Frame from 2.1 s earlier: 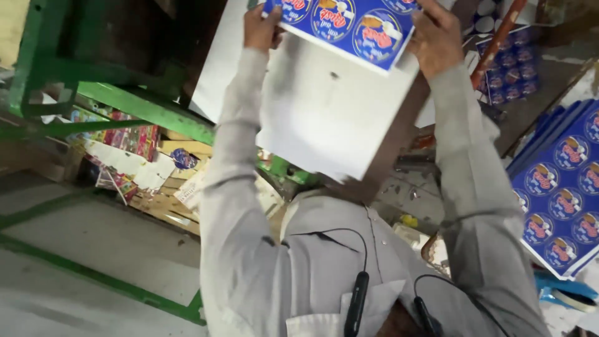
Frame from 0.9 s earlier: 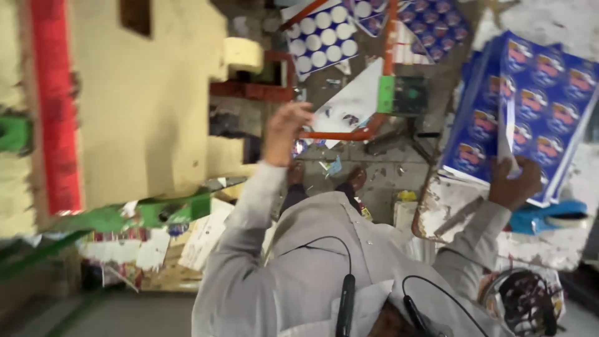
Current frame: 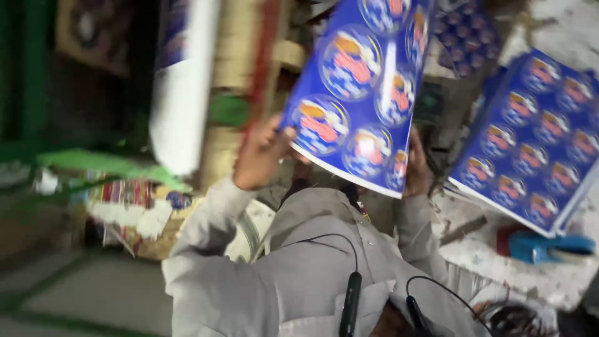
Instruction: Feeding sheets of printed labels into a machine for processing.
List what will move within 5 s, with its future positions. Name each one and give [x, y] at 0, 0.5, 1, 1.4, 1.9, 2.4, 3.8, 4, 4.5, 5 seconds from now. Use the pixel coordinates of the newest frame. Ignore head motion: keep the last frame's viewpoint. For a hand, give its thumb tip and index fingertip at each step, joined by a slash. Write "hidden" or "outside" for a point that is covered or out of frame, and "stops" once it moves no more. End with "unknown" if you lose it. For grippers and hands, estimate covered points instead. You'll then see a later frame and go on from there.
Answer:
blue printed label sheet: [365, 84] [261, 33] [178, 20] [178, 20] [178, 20] [178, 20] hidden hidden hidden hidden
blue printed label sheet: [533, 140] [533, 140] [533, 140] [550, 147] [493, 130] [373, 80] hidden hidden hidden [142, 36]
blue printed label sheet: hidden hidden hidden hidden [562, 139] [562, 139] [557, 134] [586, 136] [459, 131] [261, 31]
left hand: [294, 129]/[304, 113] [209, 56]/[197, 55] [114, 52]/[99, 34] [274, 104]/[279, 95] [425, 152]/[426, 145] [297, 123]/[303, 108] [289, 101]/[298, 92] [402, 126]/[410, 124] [419, 149]/[429, 130] [186, 49]/[185, 44]
right hand: [408, 148]/[408, 127] [303, 46]/[311, 26] [453, 143]/[481, 132] [487, 180]/[491, 181] [462, 199]/[477, 192] [427, 139]/[423, 115] [495, 171]/[504, 174] [516, 169]/[527, 176] [458, 189]/[468, 177] [339, 41]/[333, 23]

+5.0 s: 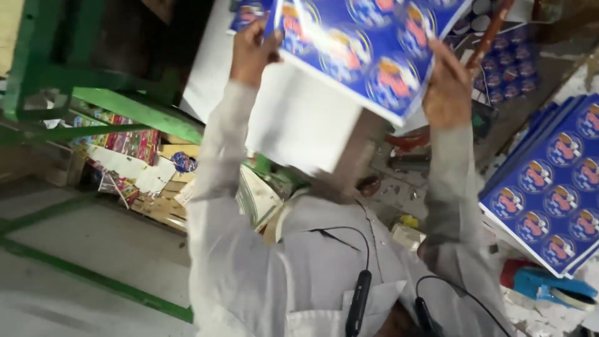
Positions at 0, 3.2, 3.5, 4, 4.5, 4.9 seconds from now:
blue printed label sheet: hidden [566, 195] outside [579, 220] outside [449, 78]
right hand: [436, 66]/[431, 47] [523, 190]/[539, 191] [497, 215]/[515, 219] [461, 231]/[465, 227] [519, 230]/[512, 211] [465, 64]/[460, 52]

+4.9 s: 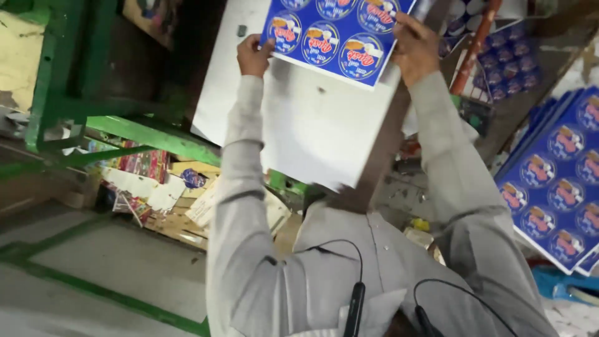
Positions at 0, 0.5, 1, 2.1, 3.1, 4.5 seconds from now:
blue printed label sheet: [332, 28] [256, 3] [256, 3] [256, 3] hidden hidden
blue printed label sheet: [560, 183] [560, 183] outside [411, 71] [196, 31] [196, 31]
blue printed label sheet: hidden hidden hidden [563, 192] [559, 178] [392, 64]
left hand: [274, 42]/[270, 41] [221, 53]/[216, 50] [314, 107]/[315, 104] [323, 100]/[333, 97] [160, 81]/[154, 65] [287, 106]/[279, 66]
right hand: [400, 29]/[397, 20] [457, 109]/[465, 100] [492, 196]/[513, 201] [475, 137]/[462, 106] [476, 183]/[508, 181] [429, 123]/[427, 104]

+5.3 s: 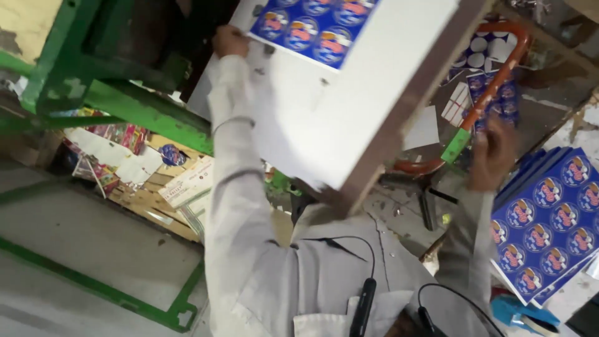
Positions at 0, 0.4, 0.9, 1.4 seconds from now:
blue printed label sheet: [543, 223] [556, 213] [574, 205] [506, 171]
left hand: [245, 36]/[239, 29] [271, 168]/[272, 155] [474, 194]/[473, 191] [455, 188]/[466, 175]
right hand: [479, 137]/[490, 126] [474, 218]/[493, 224] [489, 222]/[496, 222] [484, 223]/[489, 205]

